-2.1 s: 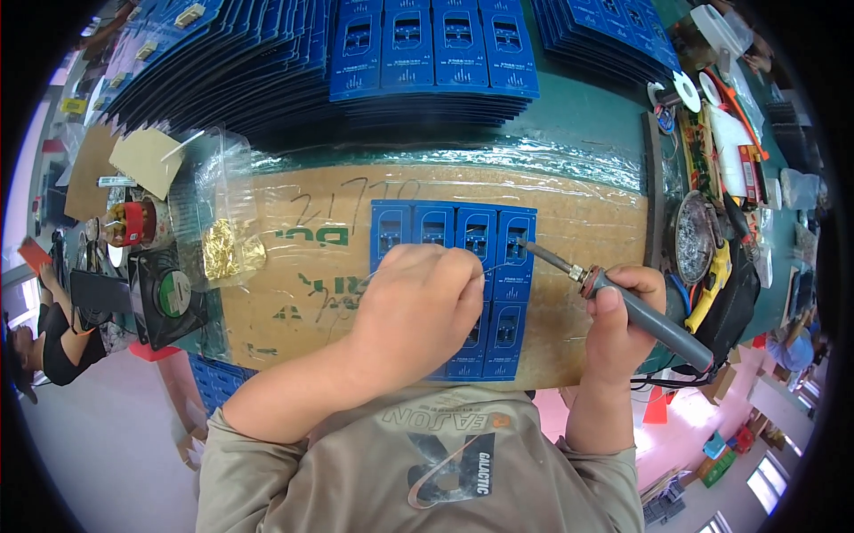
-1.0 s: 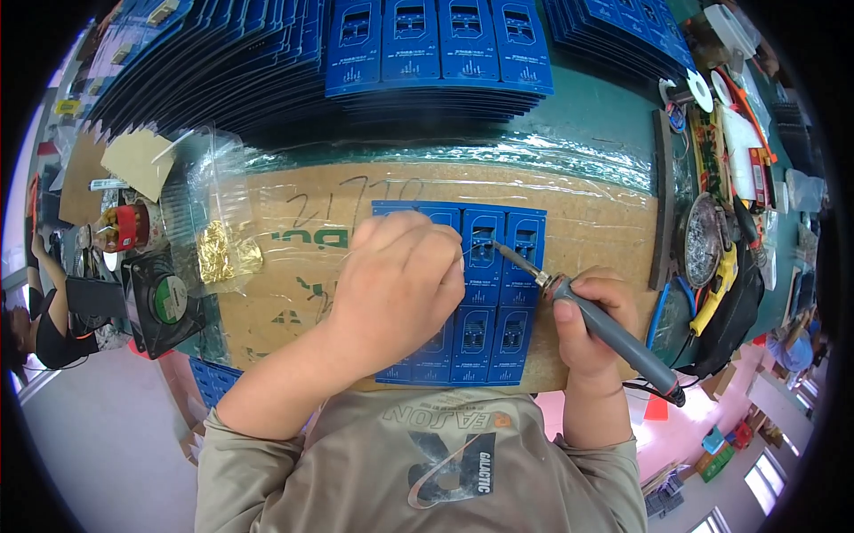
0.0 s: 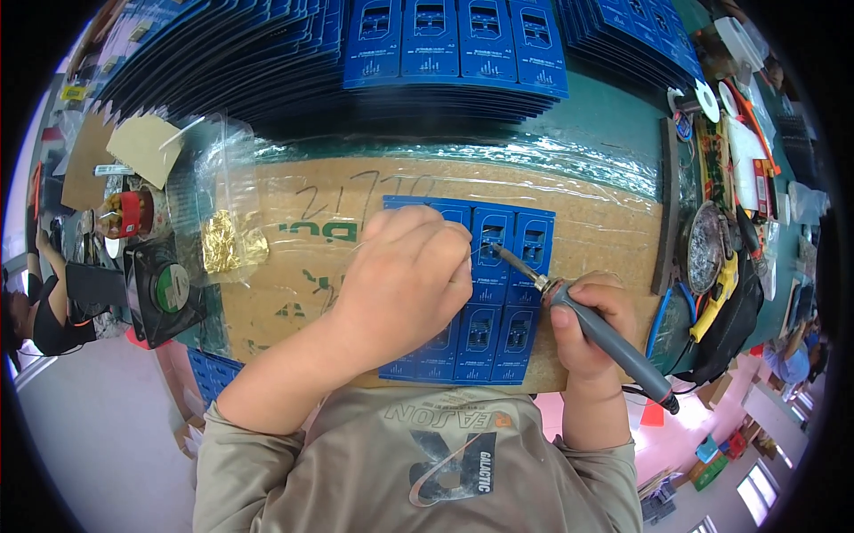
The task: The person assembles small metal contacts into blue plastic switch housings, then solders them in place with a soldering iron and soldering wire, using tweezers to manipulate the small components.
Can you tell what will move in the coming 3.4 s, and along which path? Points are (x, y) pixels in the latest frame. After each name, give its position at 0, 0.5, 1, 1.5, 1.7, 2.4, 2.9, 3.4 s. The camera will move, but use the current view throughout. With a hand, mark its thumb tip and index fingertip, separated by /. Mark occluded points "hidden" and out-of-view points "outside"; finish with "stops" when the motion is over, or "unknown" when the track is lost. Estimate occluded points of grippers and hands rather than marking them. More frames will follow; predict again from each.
gray soldering iron: (579, 313) (583, 316) (580, 317) (576, 311) (571, 309) (568, 310) (572, 311) (603, 301)
thin solder wire: (478, 249) (478, 255) (480, 252) (480, 246) (478, 245) (478, 247) (481, 247) (439, 245)
left hand: (452, 262)/(460, 255) (452, 264)/(460, 258) (454, 266)/(465, 258) (453, 259)/(461, 251) (452, 258)/(460, 250) (452, 259)/(461, 252) (455, 258)/(464, 250) (406, 254)/(404, 250)
right hand: (542, 308)/(576, 293) (549, 311)/(583, 297) (545, 313)/(577, 299) (538, 312)/(574, 291) (533, 310)/(572, 288) (529, 313)/(567, 292) (530, 314)/(567, 293) (576, 303)/(600, 285)

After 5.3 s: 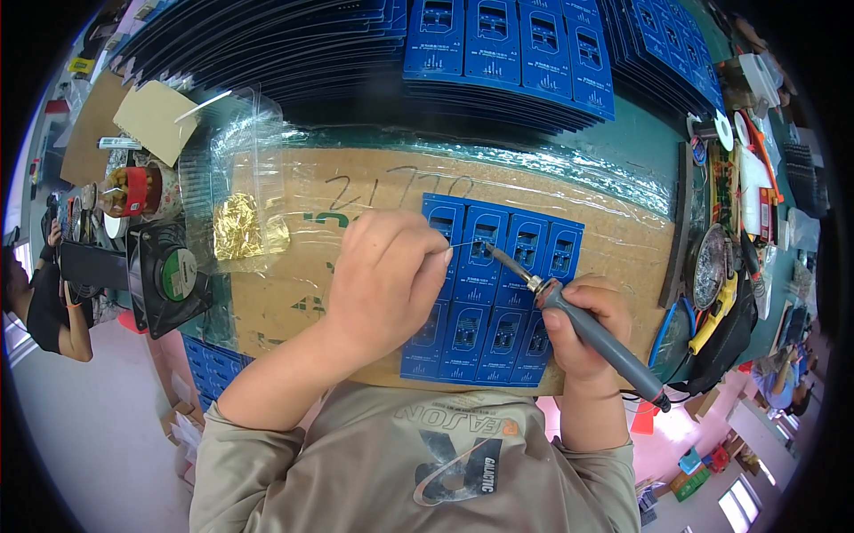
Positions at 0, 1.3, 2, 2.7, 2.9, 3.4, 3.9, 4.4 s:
gray soldering iron: (571, 312) (569, 310) (565, 312) (571, 319) (570, 320) (589, 300) (554, 297) (546, 299)
thin solder wire: (462, 244) (458, 242) (463, 248) (467, 253) (468, 254) (434, 237) stops
right hand: (531, 314)/(567, 296) (527, 314)/(565, 290) (521, 314)/(559, 293) (536, 314)/(566, 301) (536, 314)/(566, 301) (561, 304)/(587, 281) (516, 299)/(548, 278) (506, 303)/(540, 280)

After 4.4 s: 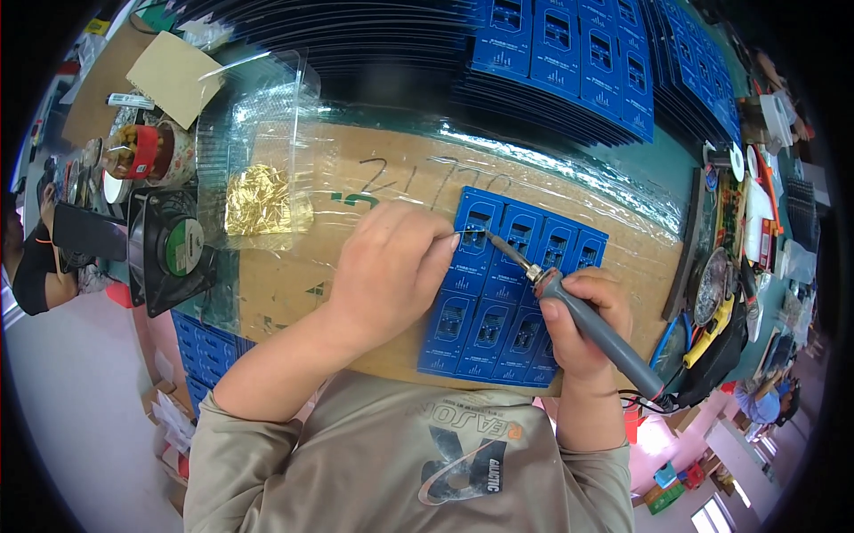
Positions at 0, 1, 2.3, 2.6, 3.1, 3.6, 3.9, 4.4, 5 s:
gray soldering iron: (570, 302) (562, 304) (555, 301) (555, 302) (559, 308) (568, 310) (573, 329) (547, 382) (537, 384)
thin solder wire: (466, 232) (461, 230) (456, 227) (458, 229) (461, 234) (464, 239) (450, 267) (434, 307) (440, 313)
right hand: (530, 304)/(567, 284) (522, 308)/(559, 286) (514, 310)/(553, 280) (513, 311)/(552, 283) (523, 312)/(558, 290) (528, 315)/(565, 292) (536, 334)/(572, 313) (511, 386)/(548, 364) (502, 387)/(536, 368)

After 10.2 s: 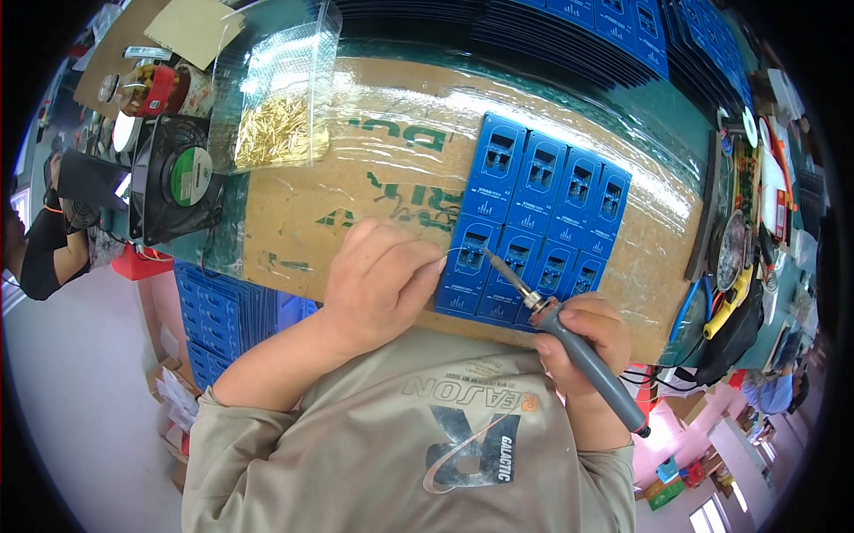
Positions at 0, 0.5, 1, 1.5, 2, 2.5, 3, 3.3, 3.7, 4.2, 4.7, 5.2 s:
gray soldering iron: (563, 333) (582, 342) (576, 340) (579, 340) (577, 337) (579, 339) (584, 341) (583, 340) (582, 344) (574, 347) (600, 336) (586, 337)
thin solder wire: (456, 249) (496, 256) (496, 257) (497, 258) (502, 259) (505, 263) (508, 262) (514, 262) (509, 263) (504, 271) (535, 308) (551, 338)
left hand: (432, 259)/(437, 255) (471, 264)/(483, 258) unknown
right hand: (520, 338)/(561, 315) (548, 340)/(585, 323) (541, 337)/(578, 322) (543, 338)/(579, 322) (541, 334)/(580, 318) (545, 337)/(582, 321) (549, 338)/(586, 323) (549, 336)/(586, 322) (548, 341)/(584, 328) (542, 343)/(578, 330) (549, 351)/(590, 329) (547, 331)/(572, 324)

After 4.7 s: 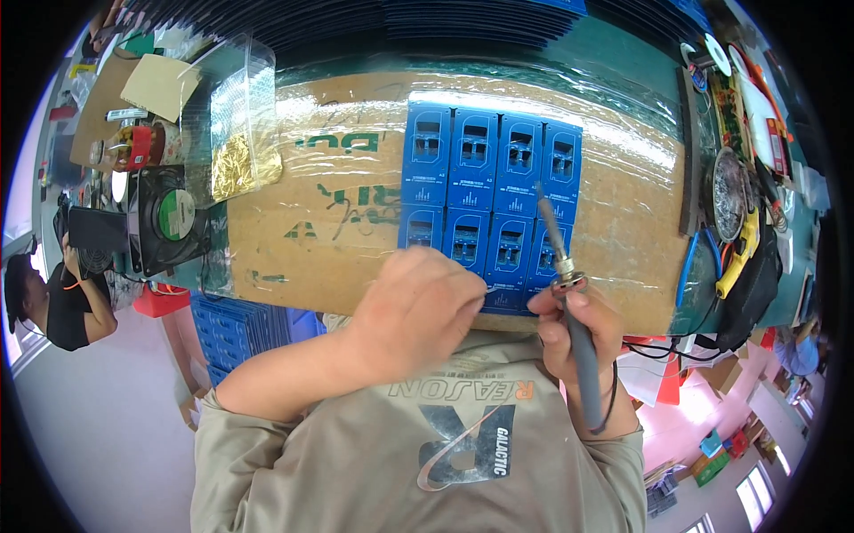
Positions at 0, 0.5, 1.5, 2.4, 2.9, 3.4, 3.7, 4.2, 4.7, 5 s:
gray soldering iron: (574, 309) (561, 312) (596, 324) (589, 325) (591, 327) (584, 325) stops
thin solder wire: (496, 288) (520, 318) (483, 257) (486, 257) (487, 257) (484, 255) stops
left hand: (467, 298)/(482, 285) (494, 329)/(513, 319) (449, 267)/(464, 260) unknown
right hand: (522, 332)/(559, 302) (522, 311)/(538, 299) (568, 323)/(591, 307) (563, 323)/(588, 308) (564, 324)/(588, 308) (556, 325)/(583, 309) stops

